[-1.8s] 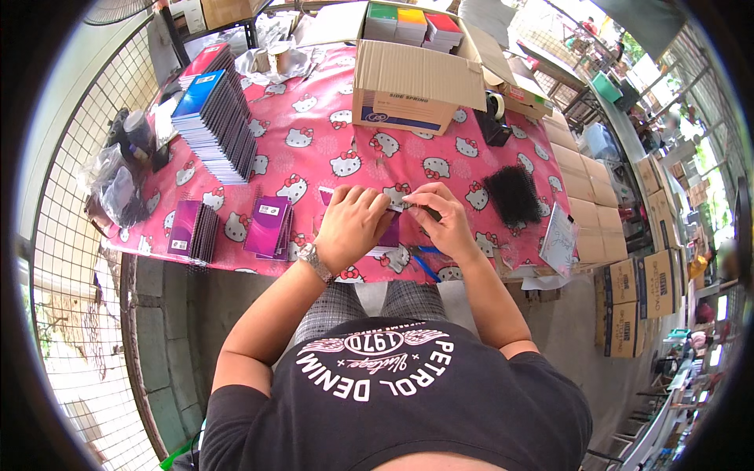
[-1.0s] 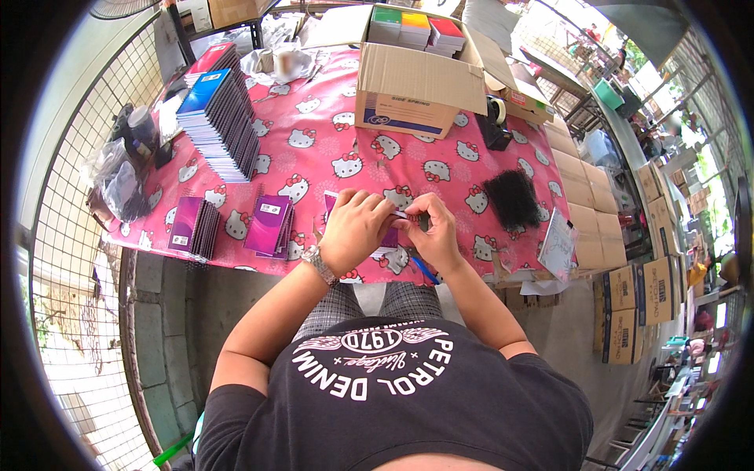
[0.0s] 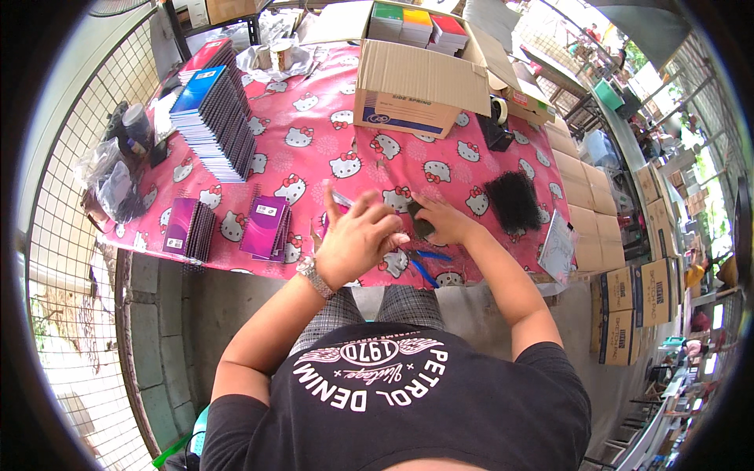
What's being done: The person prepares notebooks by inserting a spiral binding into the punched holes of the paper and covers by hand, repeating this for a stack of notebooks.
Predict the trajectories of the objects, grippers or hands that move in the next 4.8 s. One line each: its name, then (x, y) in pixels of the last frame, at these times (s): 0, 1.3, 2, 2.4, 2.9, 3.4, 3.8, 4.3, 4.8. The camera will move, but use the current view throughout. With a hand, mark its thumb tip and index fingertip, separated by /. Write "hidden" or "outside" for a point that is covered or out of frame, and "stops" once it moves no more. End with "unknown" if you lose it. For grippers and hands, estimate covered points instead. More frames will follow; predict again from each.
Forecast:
blue-handled pliers: (424, 261) (424, 261) (424, 261) (417, 254) (372, 238) (406, 243) (420, 267) stops
dark green rubber pad: (419, 218) (408, 208) (389, 197) (416, 215) stops
purple notebook: (366, 221) (371, 224) (376, 224) (376, 213) (388, 206) (347, 191) (264, 229) stops
purple notebook: hidden hidden hidden (357, 234) (357, 234) (357, 234) (357, 234) (363, 226) (365, 219)
black spiral coil: hidden (386, 216) (382, 209) (378, 199) (386, 196) (349, 189) (316, 211) (285, 231) (285, 231)
left hand: (396, 235)/(394, 223) (387, 230)/(380, 205) (365, 215)/(358, 194) (352, 206)/(349, 198) (356, 215)/(356, 202) (312, 210)/(311, 195) (287, 196)/(282, 183) (370, 259)/(380, 243) (387, 222)/(390, 209)
right hand: (431, 237)/(421, 221) (428, 221)/(402, 205) (405, 204)/(384, 191) (411, 254)/(430, 226) (379, 257)/(387, 220) (400, 251)/(401, 234) (422, 238)/(431, 221) (451, 208)/(448, 196) (418, 220)/(411, 207)

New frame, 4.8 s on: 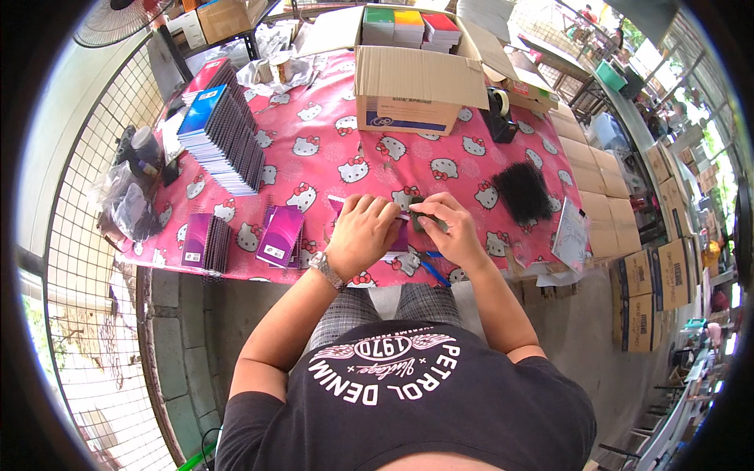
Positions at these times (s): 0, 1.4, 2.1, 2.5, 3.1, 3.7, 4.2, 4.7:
dark green rubber pad: (422, 215) (422, 215) (424, 213) (415, 206) (408, 213) (413, 212) (383, 204) (443, 199)
purple notebook: (369, 221) (375, 230) (386, 228) (388, 231) (391, 234) (392, 236) (388, 232) (382, 210)
black spiral coil: (415, 212) (401, 228) hidden hidden (376, 223) (380, 224) (375, 218) (369, 193)
left hand: (394, 223)/(396, 210) (396, 237)/(400, 223) (392, 236)/(397, 221) (379, 232)/(384, 220) (379, 236)/(371, 213) (367, 231)/(364, 212) (355, 220)/(350, 205) (338, 207)/(335, 204)
right hand: (425, 219)/(416, 206) (409, 239)/(413, 221) (425, 219)/(415, 202) (412, 220)/(409, 201) (406, 221)/(386, 207) (407, 219)/(379, 207) (393, 209)/(370, 197) (422, 273)/(432, 247)

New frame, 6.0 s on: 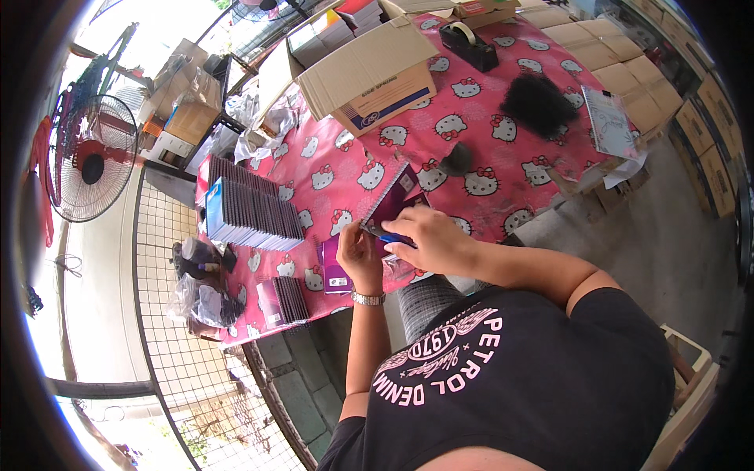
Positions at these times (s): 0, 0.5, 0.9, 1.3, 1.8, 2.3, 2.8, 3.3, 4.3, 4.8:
blue-handled pliers: (392, 238) (479, 214) (500, 208) stops
purple notebook: (395, 200) (326, 264) (331, 260) stops
black spiral coil: (385, 192) (338, 259) hidden hidden hidden hidden hidden hidden hidden hidden
black spiral coil: hidden hidden hidden (491, 121) (429, 186) (431, 190) (439, 194) (446, 183) (419, 206) (418, 205)
left hand: (367, 226)/(363, 220) (325, 280)/(312, 282) (411, 247)/(405, 231) (414, 246)/(419, 228) (399, 239)/(408, 224) (410, 236)/(412, 221) (415, 243)/(419, 223) (393, 223)/(396, 208) (419, 214)/(405, 209) (412, 215)/(401, 209)
right hand: (393, 248)/(387, 229) (471, 223)/(471, 204) (520, 127)/(519, 121) (488, 130)/(483, 120) (437, 193)/(425, 184) (438, 194)/(432, 186) (445, 198)/(441, 191) (450, 190)/(443, 180) (432, 206)/(419, 200) (423, 214)/(417, 205)

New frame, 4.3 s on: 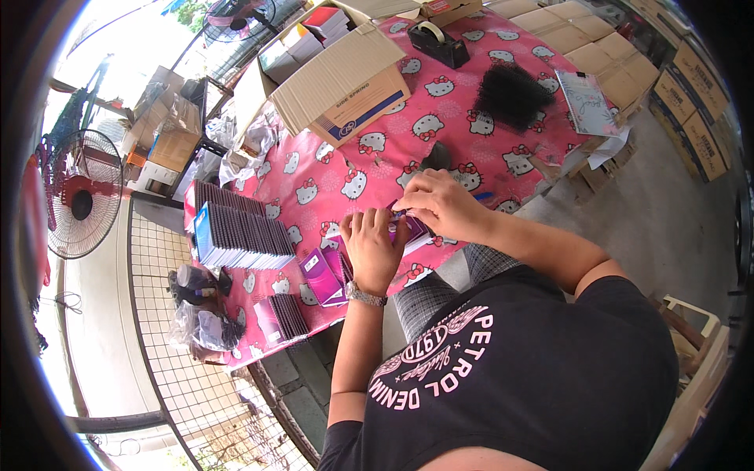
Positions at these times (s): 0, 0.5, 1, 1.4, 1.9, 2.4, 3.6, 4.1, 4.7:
blue-handled pliers: (479, 198) (479, 198) (479, 198) (479, 198) (479, 198) (479, 198) (479, 198) (466, 217) (372, 245)
dark green rubber pad: (437, 158) (437, 158) (437, 158) (437, 158) (434, 159) (402, 214) (380, 175) (436, 165) (436, 165)
purple notebook: (377, 232) (378, 234) (376, 237) (377, 239) (373, 241) (393, 236) (384, 227) (384, 214) (391, 204)
black spiral coil: (401, 211) (400, 210) (399, 216) (398, 218) (384, 227) (399, 225) (383, 218) (375, 202) (384, 200)
left hand: (403, 218)/(388, 215) (396, 220)/(384, 216) (396, 233)/(387, 220) (397, 237)/(388, 223) (396, 232)/(380, 224) (407, 231)/(387, 221) (369, 228)/(360, 220) (358, 226)/(351, 220) (367, 229)/(362, 222)
right hand: (414, 209)/(399, 205) (406, 218)/(399, 210) (402, 231)/(402, 215) (400, 223)/(395, 202) (434, 180)/(430, 162) (406, 215)/(398, 211) (390, 186)/(401, 173) (463, 227)/(459, 199) (393, 254)/(381, 223)

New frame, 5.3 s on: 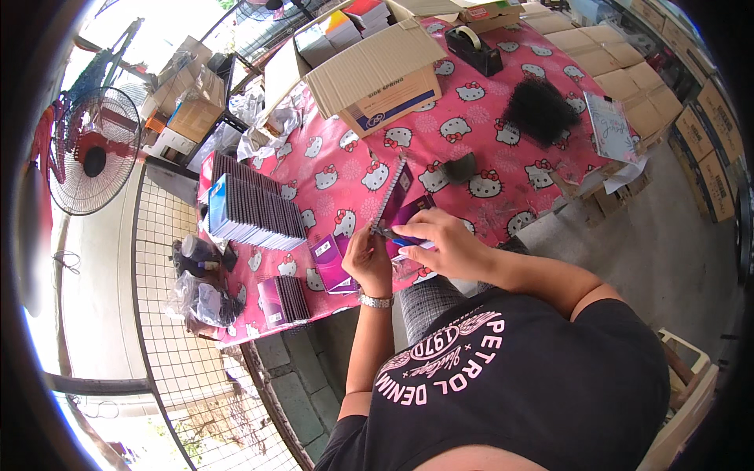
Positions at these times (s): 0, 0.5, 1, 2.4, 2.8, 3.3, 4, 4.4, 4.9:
blue-handled pliers: (399, 238) (398, 256) (487, 220) (511, 195) stops
dark green rubber pad: (459, 168) (459, 168) (459, 168) (459, 168) (459, 168) (459, 168) (437, 189) (427, 193) (415, 193)
purple notebook: (392, 199) (375, 200) (329, 271) (335, 255) stops
black spiral coil: (388, 193) (375, 197) (339, 267) hidden hidden hidden hidden hidden hidden
black spiral coil: hidden hidden hidden (425, 198) (421, 209) (417, 207) (414, 218) (411, 216) (408, 216)
left hand: (379, 229)/(372, 221) (360, 236)/(356, 220) (319, 247)/(315, 237) (407, 213)/(403, 204) (407, 218)/(405, 209) (419, 225)/(415, 210) (420, 229)/(405, 214) (397, 225)/(384, 212) (390, 226)/(378, 212)
right hand: (409, 257)/(398, 229) (397, 254)/(384, 254) (479, 200)/(478, 177) (433, 202)/(422, 195) (424, 217)/(419, 203) (422, 226)/(417, 203) (438, 208)/(423, 195) (420, 209)/(404, 195) (414, 187)/(384, 192)

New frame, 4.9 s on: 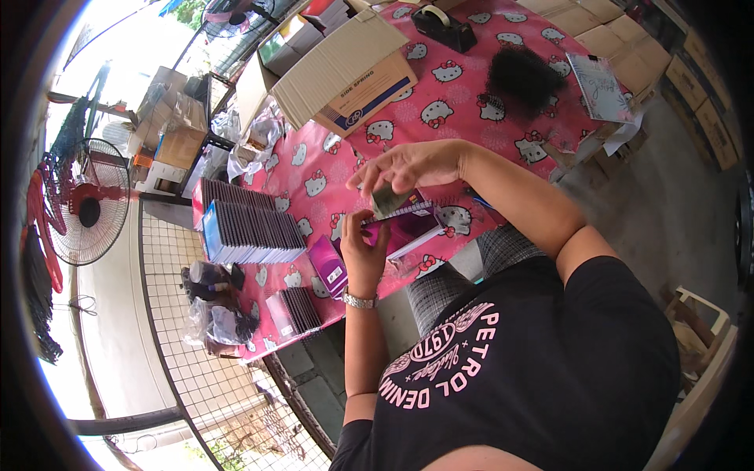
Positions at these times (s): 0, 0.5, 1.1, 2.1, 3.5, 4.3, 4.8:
blue-handled pliers: (475, 197) (482, 198) (397, 244) (491, 191) stops
dark green rubber pad: (389, 198) (461, 151) stops
purple notebook: (398, 224) (397, 201) (396, 199) (334, 264) stops
purple notebook: hidden (407, 222) (407, 222) (407, 222) (394, 223) stops
black spiral coil: (397, 213) (389, 188) (388, 189) hidden hidden hidden hidden
left hand: (383, 224)/(369, 213) (366, 218)/(363, 213) (369, 229)/(365, 218) (422, 238)/(416, 225) (401, 216)/(397, 207) (400, 215)/(396, 207) (415, 218)/(408, 198)
right hand: (394, 187)/(366, 194) (480, 206)/(481, 174) (405, 259)/(393, 226) (505, 108)/(503, 101) (430, 201)/(415, 195) (422, 221)/(412, 208) (419, 218)/(413, 188)

